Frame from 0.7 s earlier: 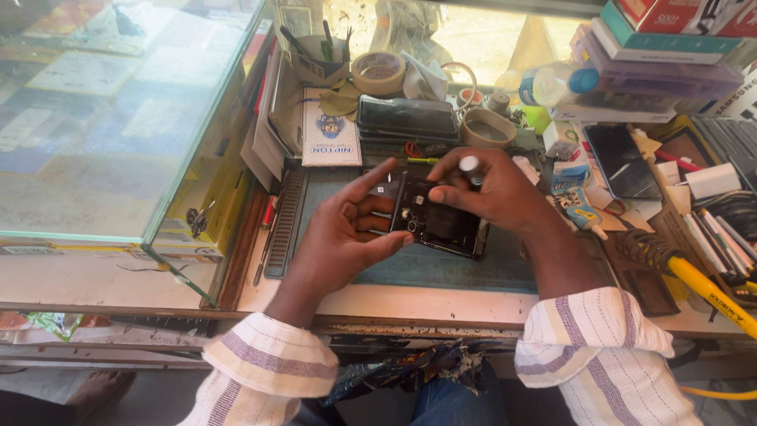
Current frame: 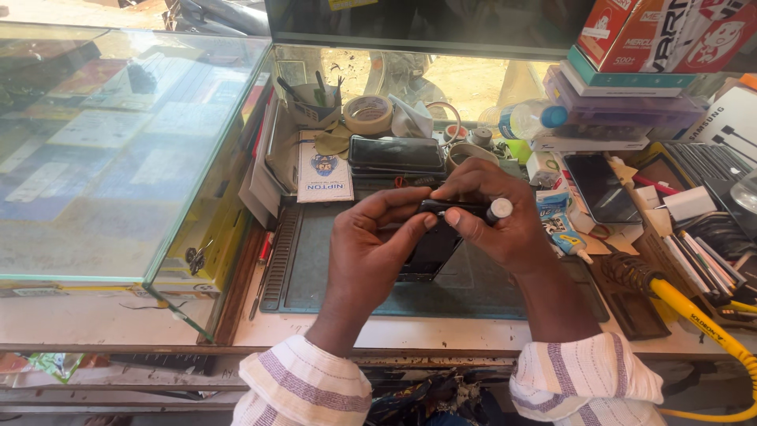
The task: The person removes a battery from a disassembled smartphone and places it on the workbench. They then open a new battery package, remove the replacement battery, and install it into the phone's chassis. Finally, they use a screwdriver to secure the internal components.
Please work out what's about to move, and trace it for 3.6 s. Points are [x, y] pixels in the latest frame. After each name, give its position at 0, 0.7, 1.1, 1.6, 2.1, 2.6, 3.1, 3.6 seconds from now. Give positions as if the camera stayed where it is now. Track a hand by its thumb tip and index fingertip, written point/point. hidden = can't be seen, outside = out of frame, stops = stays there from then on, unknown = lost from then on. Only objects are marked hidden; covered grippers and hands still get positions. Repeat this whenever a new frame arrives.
black disassembled smartphone: [431, 241] [476, 257] [469, 267] [446, 240] [442, 245] [438, 252] [436, 251] [430, 236]
precision screwdriver with silver cap: [494, 211] [546, 241] [539, 261] [504, 263] [489, 267] [487, 273] [486, 271] [478, 225]
left hand: [429, 219]/[427, 188] [490, 257]/[491, 243] [487, 268]/[480, 254] [441, 239]/[453, 222] [430, 244]/[442, 233] [428, 253]/[439, 242] [426, 254]/[437, 243] [417, 210]/[423, 197]
right hand: [450, 218]/[443, 199] [504, 261]/[512, 248] [503, 277]/[510, 258] [457, 253]/[456, 231] [446, 260]/[447, 239] [442, 267]/[441, 244] [441, 267]/[441, 243] [446, 243]/[457, 184]

